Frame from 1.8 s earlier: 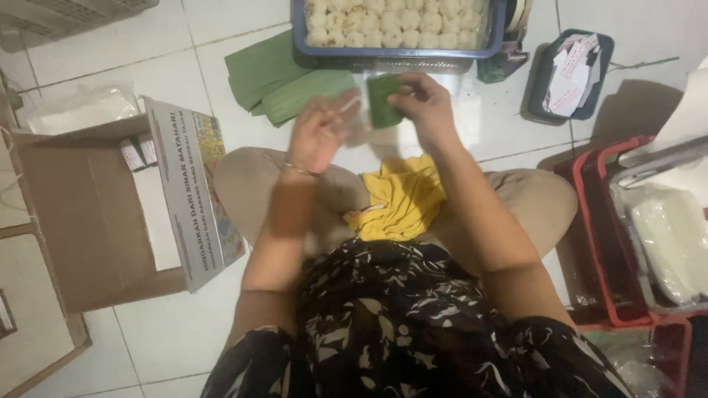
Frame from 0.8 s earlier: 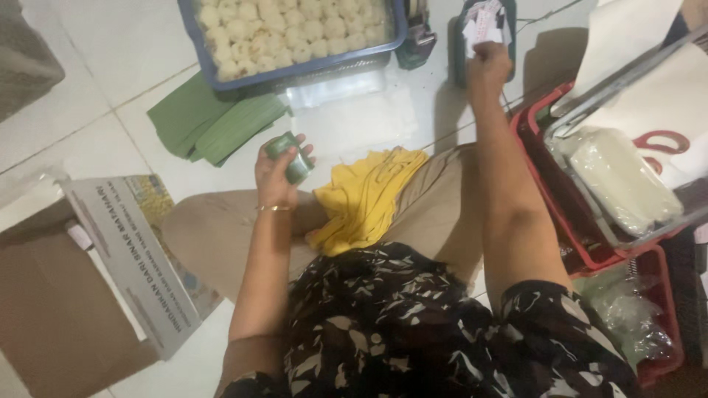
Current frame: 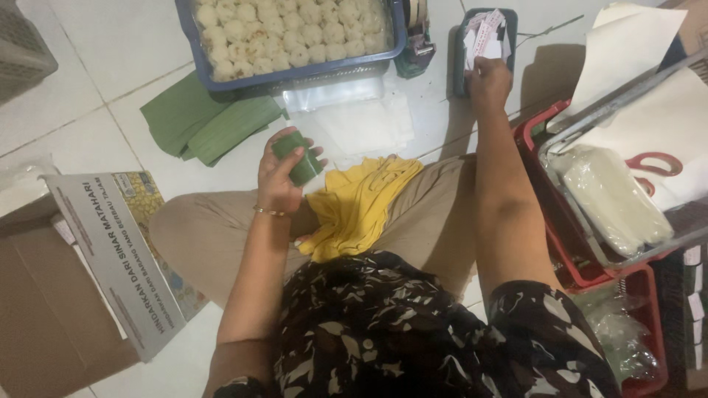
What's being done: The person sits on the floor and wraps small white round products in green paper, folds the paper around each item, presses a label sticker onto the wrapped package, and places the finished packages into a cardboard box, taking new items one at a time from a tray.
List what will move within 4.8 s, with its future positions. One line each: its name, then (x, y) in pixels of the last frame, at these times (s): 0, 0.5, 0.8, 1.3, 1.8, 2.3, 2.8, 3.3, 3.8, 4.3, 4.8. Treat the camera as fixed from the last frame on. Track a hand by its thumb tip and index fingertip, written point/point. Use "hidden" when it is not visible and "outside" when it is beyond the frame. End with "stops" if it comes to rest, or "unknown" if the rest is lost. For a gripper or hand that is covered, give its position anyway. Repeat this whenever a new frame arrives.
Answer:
green leaf-wrapped package: (298, 157) (296, 148) (292, 150) (278, 160) (288, 148) (339, 149) (325, 146) (323, 140) (324, 171) (138, 165) (152, 213)
white label with red print: hidden (479, 50) (322, 183) (284, 160) (293, 137) hidden hidden hidden hidden (137, 163) (152, 211)
left hand: (300, 151)/(291, 131) (306, 142)/(290, 120) (299, 146)/(284, 120) (288, 148)/(269, 130) (292, 153)/(285, 124) (323, 140)/(323, 136) (302, 139)/(305, 136) (324, 157)/(318, 148) (324, 189)/(318, 170) (165, 182)/(125, 174) (165, 217)/(150, 218)
right hand: (473, 57)/(473, 49) (486, 40)/(494, 36) (335, 173)/(327, 159) (293, 159)/(288, 145) (314, 166)/(295, 138) (440, 36)/(445, 31) (429, 52)/(428, 46) (396, 90)/(393, 82) (344, 170)/(328, 151) (261, 210)/(233, 142) (195, 276)/(157, 276)

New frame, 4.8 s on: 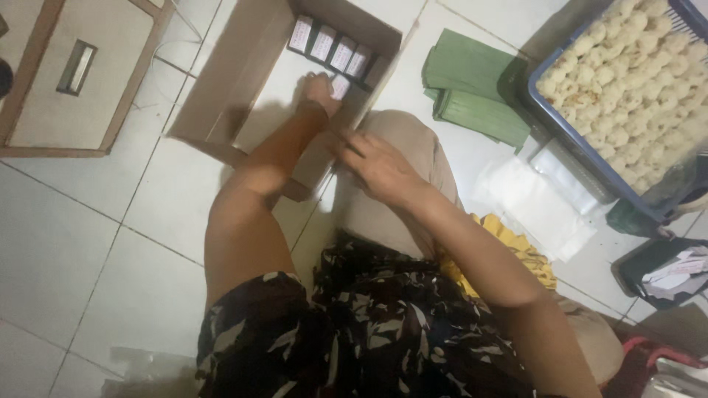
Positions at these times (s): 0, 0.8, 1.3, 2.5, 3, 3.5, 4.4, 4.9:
translucent plastic wrapping sheet: hidden hidden (522, 201) (668, 128) (631, 158) (625, 164) (585, 194) (578, 190)
white rice ball: hidden hidden hidden hidden hidden hidden (573, 209) (552, 192)
left hand: (340, 100)/(332, 88) (381, 30)/(380, 15) (480, 184)/(465, 154) (654, 140)/(665, 139) (610, 180)/(613, 177) (616, 190)/(620, 174) (548, 191)/(570, 179) (571, 190)/(586, 151)
right hand: (353, 176)/(336, 147) (412, 192)/(406, 163) (561, 232)/(571, 223) (545, 212)/(553, 202) (533, 209)/(541, 201) (533, 206)/(540, 198) (565, 218)/(598, 209) (551, 227)/(565, 210)

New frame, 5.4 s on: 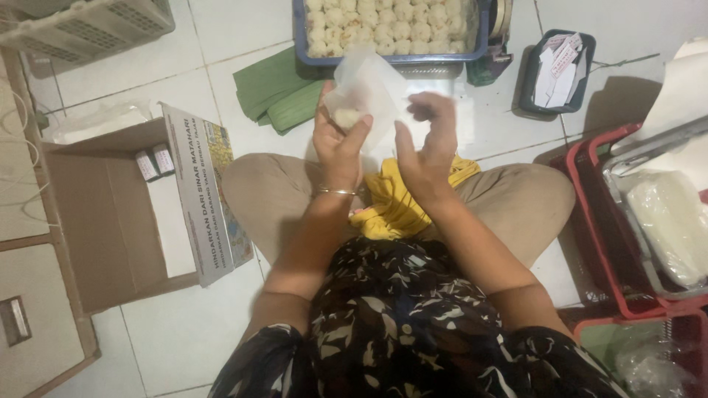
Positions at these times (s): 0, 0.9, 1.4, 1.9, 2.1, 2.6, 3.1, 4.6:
translucent plastic wrapping sheet: (365, 94) (381, 148) (386, 157) (392, 164) (418, 127) (374, 138) hidden hidden
white rice ball: (347, 118) (371, 145) (381, 156) (385, 165) (409, 126) (369, 139) hidden hidden
green leaf wrapper: hidden (269, 82) (269, 82) (252, 61) (290, 98) (350, 145) (394, 121) (420, 91)
left hand: (372, 121)/(339, 83) (375, 140)/(376, 133) (251, 69)/(223, 71) (253, 83)/(245, 81) (275, 106)/(284, 86) (347, 115)/(393, 113) (388, 127)/(373, 96) (378, 84)/(365, 88)
right hand: (388, 130)/(403, 103) (381, 152)/(382, 136) (385, 166)/(382, 155) (401, 169)/(399, 162) (418, 134)/(420, 118) (385, 139)/(391, 126) (397, 135)/(399, 116) (415, 81)/(431, 69)

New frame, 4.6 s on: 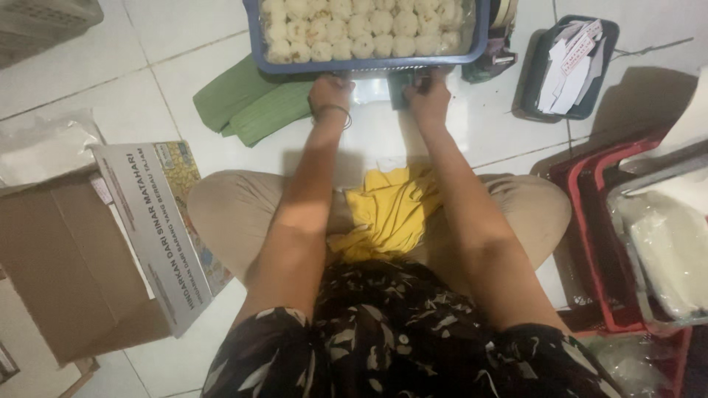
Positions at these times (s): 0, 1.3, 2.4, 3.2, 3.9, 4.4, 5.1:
green leaf wrapper: (407, 88) (362, 151) (350, 167) (348, 159) (334, 169) (350, 173) (407, 155)
white label with red print: hidden hidden (560, 74) (367, 225) (347, 169) (358, 161) hidden
left hand: (358, 74)/(344, 77) (364, 147)/(356, 122) (352, 160)/(350, 140) (361, 154)/(346, 121) (351, 168)/(330, 127) (352, 166)/(345, 128) (390, 140)/(391, 134)
right hand: (401, 76)/(420, 60) (380, 151)/(381, 145) (533, 90)/(544, 86) (396, 231)/(381, 231) (358, 174)/(361, 163) (354, 195)/(365, 164) (495, 39)/(491, 37)

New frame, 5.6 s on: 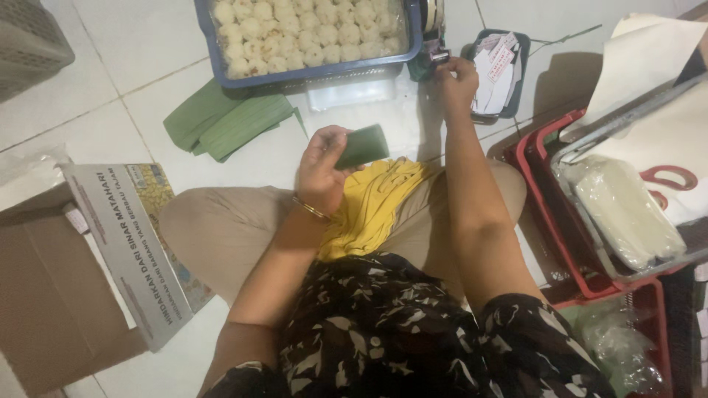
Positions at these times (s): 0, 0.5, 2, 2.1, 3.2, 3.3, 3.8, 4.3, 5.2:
green leaf wrapper: (361, 147) (361, 134) (161, 208) (165, 204) hidden hidden hidden hidden hidden
white label with red print: hidden (357, 124) (161, 206) hidden hidden hidden hidden hidden hidden
translucent plastic wrapping sheet: hidden hidden hidden hidden (355, 130) (355, 130) (355, 130) (361, 123) outside
left hand: (338, 138)/(344, 133) (357, 158)/(352, 152) (172, 211)/(155, 214) (167, 203)/(163, 202) (375, 149)/(377, 143) (385, 143)/(387, 133) (383, 149)/(386, 139) (376, 125)/(369, 125) (392, 23)/(394, 17)
right hand: (442, 63)/(443, 59) (410, 124)/(411, 99) (293, 176)/(280, 150) (296, 183)/(282, 158) (415, 103)/(414, 98) (413, 101)/(412, 97) (408, 101)/(407, 98) (403, 100)/(402, 97) (389, 107)/(387, 105)

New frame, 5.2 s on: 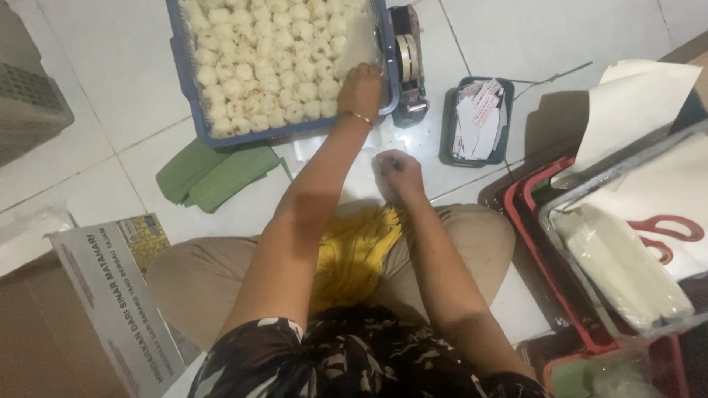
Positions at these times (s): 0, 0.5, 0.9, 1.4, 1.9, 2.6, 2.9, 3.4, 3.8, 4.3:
translucent plastic wrapping sheet: (360, 50) (369, 62) (342, 135) (283, 194) (271, 189) (298, 186) (316, 179) (325, 186) (348, 186) (290, 231)
white rice ball: hidden hidden (354, 150) (320, 169) (280, 192) (305, 175) (328, 173) (339, 180) (351, 174) (293, 216)
green leaf wrapper: hidden hidden hidden hidden (230, 179) (230, 179) (230, 179) (237, 173) (220, 203) (266, 247)
left hand: (375, 71)/(377, 64) (385, 77)/(382, 68) (348, 141)/(341, 133) (273, 193)/(275, 148) (302, 194)/(288, 163) (325, 180)/(316, 158) (311, 178)/(312, 160) (221, 180)/(205, 189) (220, 198)/(218, 179) (255, 205)/(298, 184)
right hand: (375, 152)/(374, 150) (372, 155)/(371, 150) (355, 165)/(366, 140) (292, 206)/(300, 195) (302, 190)/(312, 173) (323, 202)/(335, 165) (335, 181)/(335, 164) (341, 188)/(340, 171) (363, 180)/(364, 165) (298, 220)/(302, 202)

